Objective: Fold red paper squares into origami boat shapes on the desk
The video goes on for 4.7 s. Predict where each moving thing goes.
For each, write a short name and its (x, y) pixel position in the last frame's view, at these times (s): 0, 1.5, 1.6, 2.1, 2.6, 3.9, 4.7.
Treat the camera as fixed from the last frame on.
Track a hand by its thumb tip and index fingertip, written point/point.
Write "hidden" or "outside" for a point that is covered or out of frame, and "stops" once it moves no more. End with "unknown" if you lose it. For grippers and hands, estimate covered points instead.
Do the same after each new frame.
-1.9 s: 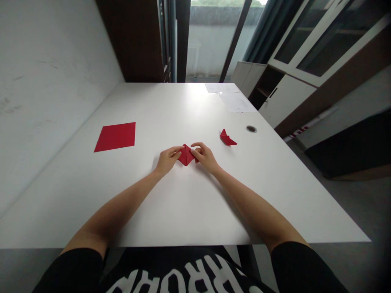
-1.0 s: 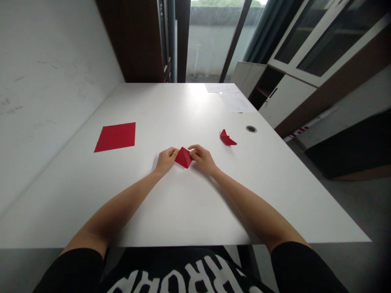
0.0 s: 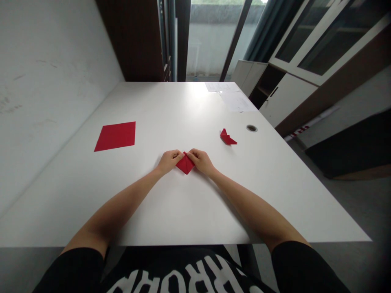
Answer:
left hand: (184, 154)/(182, 160) (179, 175)/(186, 166) stops
right hand: (187, 153)/(189, 160) (192, 173)/(186, 165) (192, 174)/(186, 165) (196, 172)/(187, 164) (199, 175)/(191, 167) (195, 166)/(189, 161) (200, 172)/(193, 165)

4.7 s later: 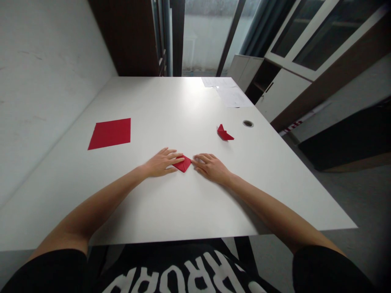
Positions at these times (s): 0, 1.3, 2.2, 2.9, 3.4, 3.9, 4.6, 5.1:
left hand: (177, 169)/(185, 160) (179, 173)/(186, 163) (179, 177)/(187, 165) (179, 176)/(185, 161) (178, 176)/(184, 160) (175, 175)/(183, 163) (172, 166)/(179, 161) (175, 167)/(178, 160)
right hand: (197, 169)/(190, 162) (193, 176)/(184, 166) (197, 169)/(190, 163) (196, 165)/(190, 158) (194, 172)/(186, 166) (196, 168)/(189, 162) (198, 165)/(190, 160) (193, 163)/(184, 159)

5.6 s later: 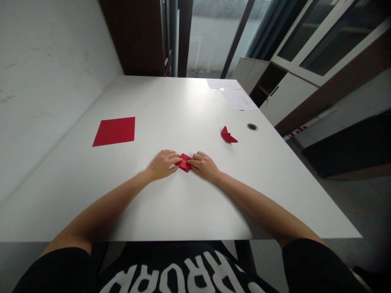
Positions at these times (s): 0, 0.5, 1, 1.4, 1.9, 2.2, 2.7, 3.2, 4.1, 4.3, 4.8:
left hand: (178, 166)/(183, 162) (179, 163)/(180, 164) (179, 161)/(179, 163) (181, 161)/(179, 163) (179, 161)/(180, 161) (179, 159)/(181, 157) (180, 160)/(182, 160) (182, 166)/(185, 161) (181, 176)/(187, 161) stops
right hand: (190, 165)/(186, 164) (188, 165)/(183, 163) (190, 162)/(187, 163) (190, 161)/(189, 164) (191, 159)/(192, 161) (191, 158)/(192, 161) (190, 158)/(192, 160) (191, 158)/(192, 160) (192, 158)/(195, 162) stops

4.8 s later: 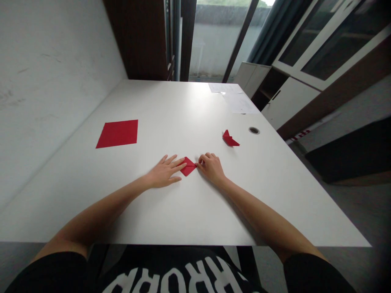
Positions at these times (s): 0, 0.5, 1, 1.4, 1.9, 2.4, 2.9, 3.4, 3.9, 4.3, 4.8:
left hand: (181, 179)/(188, 165) (182, 174)/(188, 161) (175, 172)/(181, 162) (174, 169)/(180, 162) (173, 169)/(180, 162) (176, 170)/(181, 164) (177, 171)/(181, 164) (179, 171)/(181, 164) (180, 168)/(186, 157) (180, 168)/(186, 157) (179, 172)/(186, 159)
right hand: (197, 163)/(199, 164) (191, 168)/(186, 163) (191, 168)/(186, 162) (191, 167)/(186, 163) (200, 166)/(195, 163) (190, 166)/(187, 158) (190, 164)/(187, 158) (195, 168)/(190, 161) (190, 170)/(185, 161) stops

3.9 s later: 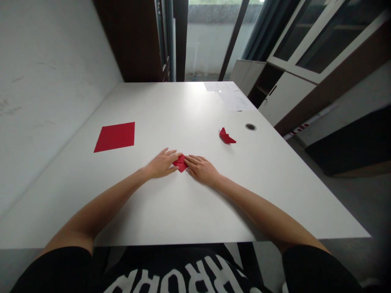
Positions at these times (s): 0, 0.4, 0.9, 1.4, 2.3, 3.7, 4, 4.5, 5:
left hand: (178, 168)/(183, 156) (178, 168)/(184, 157) (177, 172)/(183, 158) (170, 168)/(177, 162) (171, 164)/(175, 156) (177, 158)/(179, 154) (176, 160)/(179, 159) (179, 165)/(179, 164) (179, 163)/(177, 164)
right hand: (188, 170)/(183, 160) (188, 170)/(183, 161) (188, 170)/(182, 162) (196, 168)/(190, 162) (187, 154)/(188, 157) (187, 158)/(185, 159) (186, 161)/(184, 160) (189, 164)/(185, 164) (190, 161)/(188, 164)

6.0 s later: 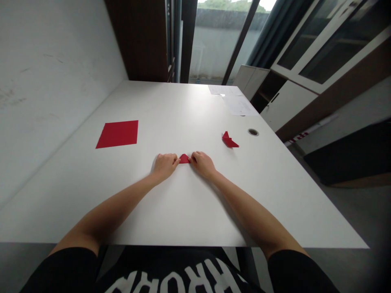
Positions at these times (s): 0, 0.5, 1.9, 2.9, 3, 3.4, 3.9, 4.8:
left hand: (180, 159)/(176, 164) (178, 158)/(175, 162) (174, 156)/(173, 158) (177, 159)/(176, 159) (178, 159)/(176, 159) (177, 160)/(177, 160) (178, 160)/(179, 159) (179, 159)/(183, 158)
right hand: (190, 158)/(192, 161) (188, 158)/(191, 160) (186, 159)/(189, 161) (186, 160)/(188, 160) (187, 160)/(188, 160) (188, 159)/(189, 161) (186, 161)/(187, 161) (188, 161)/(184, 160)

